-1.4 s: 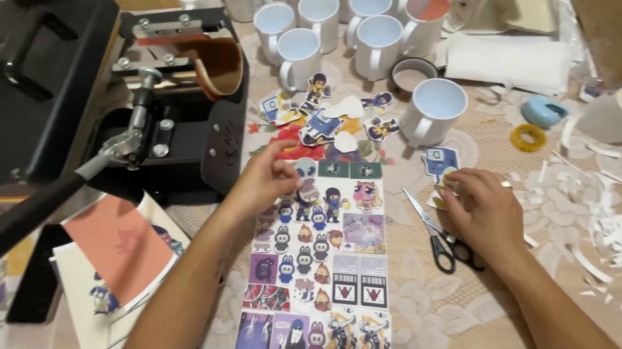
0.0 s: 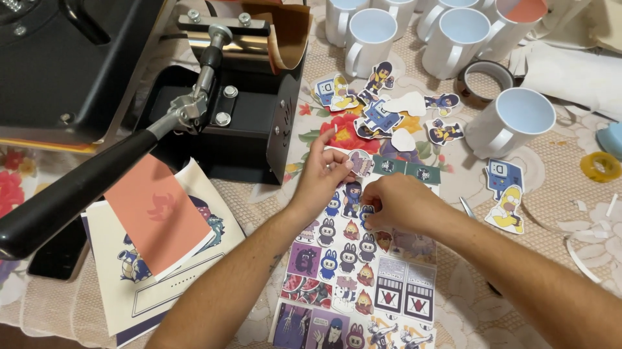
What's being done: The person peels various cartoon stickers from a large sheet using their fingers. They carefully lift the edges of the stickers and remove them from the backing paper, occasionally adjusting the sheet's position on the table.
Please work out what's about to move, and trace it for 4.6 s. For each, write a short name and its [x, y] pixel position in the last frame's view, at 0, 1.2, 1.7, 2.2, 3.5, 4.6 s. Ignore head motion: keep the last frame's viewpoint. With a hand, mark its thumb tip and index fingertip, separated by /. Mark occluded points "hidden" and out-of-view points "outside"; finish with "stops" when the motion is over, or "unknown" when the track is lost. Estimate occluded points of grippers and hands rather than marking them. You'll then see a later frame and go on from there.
pink pig cartoon sticker: [361, 162] [361, 163] [353, 156] [343, 151] stops
blue bunny sticker: [366, 214] [398, 169] [406, 166] [372, 172] [394, 183] [396, 181]
left hand: [349, 165]/[331, 130] [354, 168]/[339, 130] [341, 157]/[324, 124] [332, 153]/[312, 126] stops
right hand: [371, 225]/[370, 211] [396, 181]/[400, 166] [410, 170]/[411, 153] [374, 171]/[370, 167] [394, 184]/[389, 164] [394, 182]/[386, 159]

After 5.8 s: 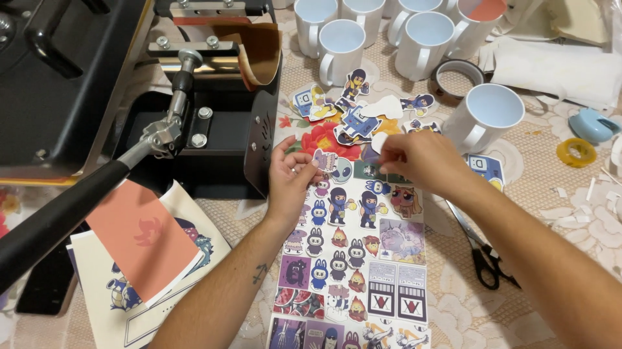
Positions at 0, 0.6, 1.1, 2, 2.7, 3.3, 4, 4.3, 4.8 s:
right hand: [388, 171]/[385, 161] [401, 196]/[383, 190] [379, 211]/[372, 191] [369, 213]/[369, 204] [369, 215]/[368, 207] [368, 216]/[369, 207] [373, 209]/[378, 175] [372, 202]/[382, 189] [366, 212]/[362, 199]

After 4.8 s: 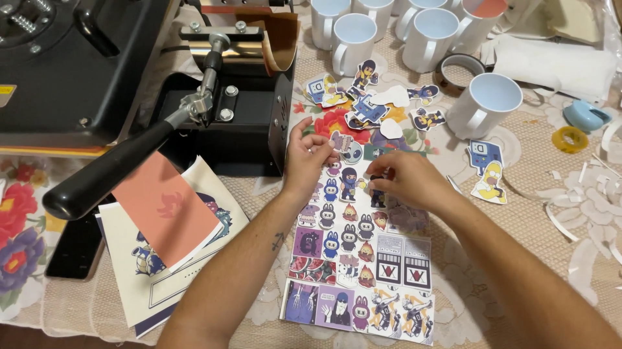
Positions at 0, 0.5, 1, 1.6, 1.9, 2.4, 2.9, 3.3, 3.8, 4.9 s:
small red and yellow flame sticker: [350, 213] [350, 213] [350, 213] [348, 212] [348, 213] [349, 213] [370, 165] [385, 151] [400, 135] [400, 135]
right hand: [373, 185]/[370, 174] [353, 212]/[353, 197] [357, 217]/[357, 206] [351, 216]/[353, 209] [351, 214]/[353, 210] [350, 211]/[353, 211] [373, 167]/[380, 169] [411, 142]/[411, 140] [352, 191]/[355, 166] [350, 184]/[354, 175]

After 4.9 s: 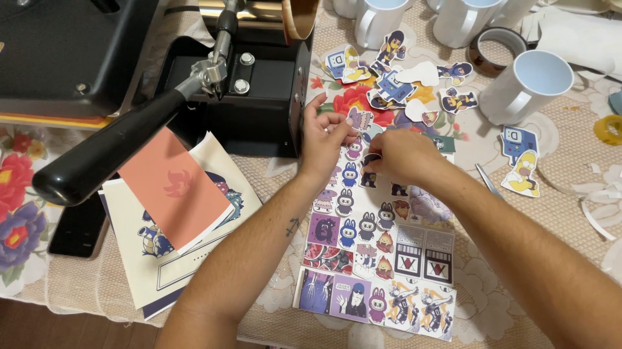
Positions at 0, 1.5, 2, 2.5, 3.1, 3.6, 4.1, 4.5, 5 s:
small red and yellow flame sticker: [430, 117] [430, 117] [430, 117] [430, 117] [430, 117] [430, 119] [432, 133] [442, 142] [392, 173]
blue ninja sticker: [370, 171] [369, 192] stops
right hand: [371, 169]/[375, 160] [372, 186]/[373, 180] [370, 192]/[379, 165] [372, 201]/[380, 192] [404, 156]/[401, 151] [429, 123]/[437, 117] [433, 133]/[438, 120] [448, 138]/[448, 139] [394, 174]/[394, 159]

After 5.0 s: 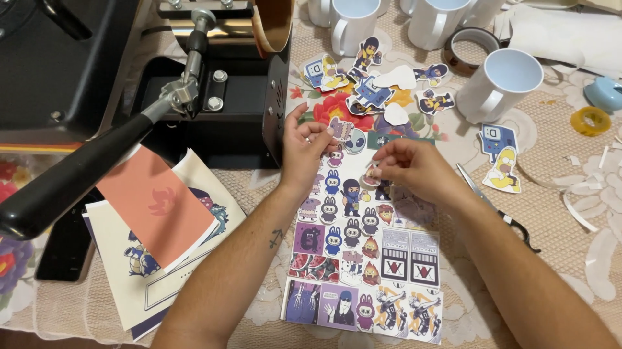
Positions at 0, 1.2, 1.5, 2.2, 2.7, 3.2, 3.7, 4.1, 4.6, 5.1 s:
pink pig cartoon sticker: [340, 130] [353, 141] [361, 155] [357, 164] [351, 166] stops
small red and yellow flame sticker: [372, 175] [399, 163] [408, 165] [407, 168] [371, 157] [365, 156] [367, 158] [367, 157] [367, 157] [382, 129]
left hand: [330, 132]/[305, 106] [344, 141]/[317, 106] [353, 153]/[343, 103] [350, 161]/[355, 97] [342, 159]/[350, 100] [338, 161]/[348, 106] stops
right hand: [374, 176]/[373, 162] [403, 163]/[408, 150] [413, 164]/[417, 152] [411, 169]/[415, 155] [372, 158]/[377, 134] [370, 161]/[370, 137] [371, 163]/[372, 137] [375, 153]/[371, 149] [368, 159]/[371, 158] [382, 130]/[384, 125]

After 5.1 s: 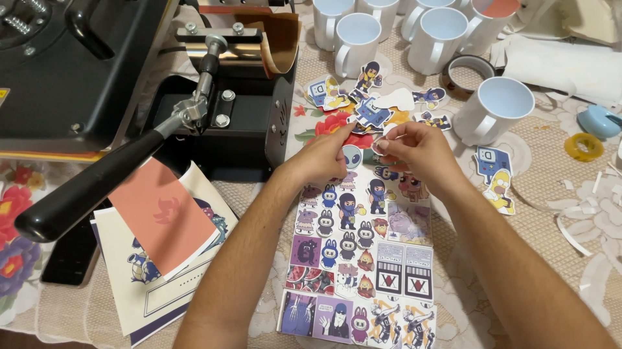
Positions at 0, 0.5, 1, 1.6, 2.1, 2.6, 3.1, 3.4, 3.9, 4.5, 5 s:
blue bunny sticker: [387, 174] [387, 174] hidden hidden hidden [382, 175] [382, 172] [399, 181] stops
small red and yellow flame sticker: [380, 146] [369, 155] [365, 171] [364, 175] [365, 174] [366, 176] [366, 178] [366, 178] hidden hidden hidden
left hand: [337, 172]/[353, 127] [338, 175]/[353, 128] [337, 174]/[353, 127] [338, 176]/[353, 128] [359, 172]/[356, 126] [365, 176]/[355, 128] [364, 146]/[343, 108] [379, 141]/[380, 134] [441, 228]/[455, 211] [461, 251]/[478, 228] [460, 268]/[461, 258]
right hand: [380, 147]/[382, 142] [375, 162]/[376, 156] [370, 168]/[366, 163] [367, 176]/[370, 165] [368, 174]/[376, 163] [394, 184]/[389, 176] [378, 189]/[375, 180] [398, 181]/[401, 167] [459, 235]/[470, 215] [472, 229]/[484, 224] [465, 246]/[464, 248]

